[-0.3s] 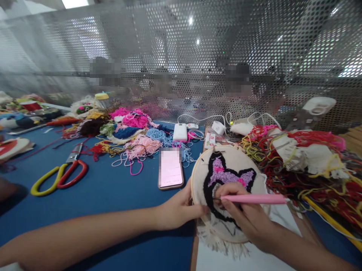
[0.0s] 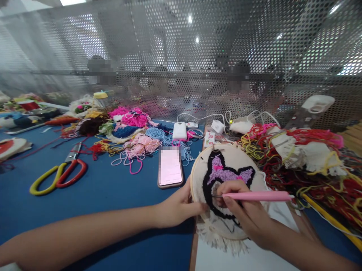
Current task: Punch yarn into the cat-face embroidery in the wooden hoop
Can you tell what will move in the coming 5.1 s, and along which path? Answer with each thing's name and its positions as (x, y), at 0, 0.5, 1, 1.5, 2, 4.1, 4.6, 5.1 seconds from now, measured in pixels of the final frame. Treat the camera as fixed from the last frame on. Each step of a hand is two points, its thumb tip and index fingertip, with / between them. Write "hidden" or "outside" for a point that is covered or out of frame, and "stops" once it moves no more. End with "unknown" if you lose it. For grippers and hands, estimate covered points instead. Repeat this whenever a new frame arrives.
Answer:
pink punch needle: (256, 196) (259, 198) (249, 200) (233, 220) (235, 208) (251, 198) (258, 198) (252, 205)
right hand: (226, 198)/(222, 197) (227, 198)/(224, 199) (222, 202)/(218, 200) (212, 208)/(206, 203) (214, 204)/(209, 204) (224, 201)/(220, 198) (227, 201)/(223, 198) (223, 203)/(219, 202)

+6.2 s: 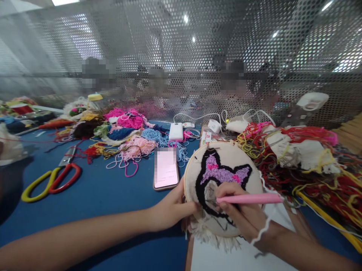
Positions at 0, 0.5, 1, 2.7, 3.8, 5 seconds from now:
pink punch needle: (249, 199) (255, 200) (243, 207) (245, 204) (253, 200) (224, 222)
right hand: (219, 203)/(217, 204) (224, 203)/(222, 203) (217, 209)/(214, 208) (218, 206)/(215, 208) (224, 205)/(222, 208) (207, 211)/(202, 209)

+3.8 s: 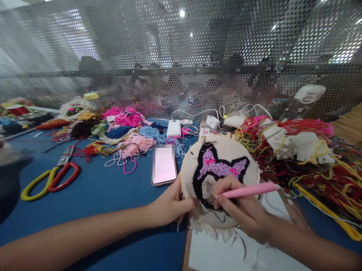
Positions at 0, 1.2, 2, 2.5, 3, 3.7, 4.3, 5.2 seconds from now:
pink punch needle: (248, 191) (221, 214) (227, 200) (232, 207) (238, 207) (251, 202) (258, 199) (229, 207)
left hand: (197, 201)/(195, 175) (197, 202)/(193, 170) (204, 200)/(200, 182) (207, 207)/(204, 185) (207, 208)/(204, 182) (206, 204)/(204, 183) (207, 203)/(203, 184) (208, 211)/(210, 183)
right hand: (220, 198)/(218, 200) (204, 204)/(199, 202) (208, 197)/(204, 199) (211, 202)/(206, 203) (217, 203)/(211, 202) (223, 202)/(215, 195) (229, 201)/(219, 193) (210, 201)/(205, 202)

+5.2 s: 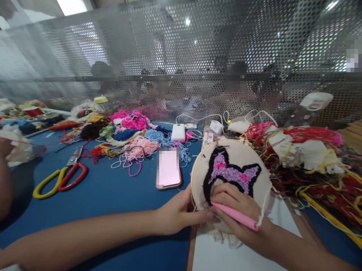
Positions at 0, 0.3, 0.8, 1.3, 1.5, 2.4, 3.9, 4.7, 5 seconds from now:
pink punch needle: (234, 215) (240, 226) (261, 218) (270, 216) (271, 215) (251, 213) (267, 209) (261, 218) (263, 209)
left hand: (213, 217)/(215, 189) (213, 216)/(215, 187) (213, 212)/(209, 187) (211, 208)/(206, 185) (212, 209)/(207, 186) (211, 207)/(207, 188) (212, 209)/(206, 187) (212, 211)/(210, 188) (209, 203)/(204, 185)
right hand: (215, 207)/(210, 208) (217, 212)/(210, 205) (229, 211)/(224, 209) (234, 212)/(230, 206) (235, 212)/(229, 207) (223, 208)/(217, 204) (234, 207)/(229, 206) (227, 213)/(223, 210) (232, 207)/(225, 203)

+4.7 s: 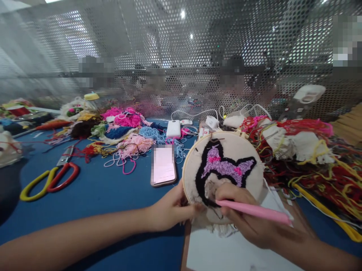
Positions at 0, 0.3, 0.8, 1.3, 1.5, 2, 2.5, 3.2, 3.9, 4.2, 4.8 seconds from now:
pink punch needle: (253, 210) (256, 202) (241, 203) (239, 213) (249, 208) (259, 204) (231, 205) (225, 178) (237, 187) (249, 183) (238, 190)
left hand: (206, 206)/(204, 183) (203, 198)/(198, 181) (204, 200)/(198, 182) (205, 203)/(201, 181) (205, 203)/(200, 181) (204, 202)/(199, 182) (204, 204)/(200, 184) (205, 198)/(199, 183) (203, 199)/(198, 177) (203, 200)/(198, 181) (204, 199)/(198, 181)
right hand: (221, 207)/(216, 204) (226, 201)/(219, 197) (216, 202)/(212, 200) (213, 209)/(208, 202) (218, 207)/(217, 205) (226, 206)/(219, 201) (209, 204)/(206, 201) (211, 191)/(210, 195) (216, 192)/(214, 194) (226, 188)/(223, 192) (216, 195)/(214, 199)

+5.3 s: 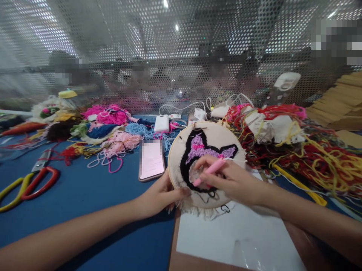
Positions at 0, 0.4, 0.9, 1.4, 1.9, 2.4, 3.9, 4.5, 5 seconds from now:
pink punch needle: (209, 172) (209, 173) (209, 171) (214, 182) (227, 176) (230, 169) (231, 175) (230, 170) (224, 184)
left hand: (190, 191)/(184, 179) (190, 186)/(183, 175) (190, 185)/(183, 175) (191, 189)/(184, 174) (190, 190)/(186, 170) (189, 189)/(185, 172) stops
right hand: (198, 178)/(198, 187) (206, 165)/(209, 168) (206, 176)/(203, 178) (197, 192)/(198, 188) (207, 179)/(207, 184) (213, 173)/(212, 180) (211, 181)/(209, 185) (209, 175)/(211, 181) (202, 187)/(203, 191)

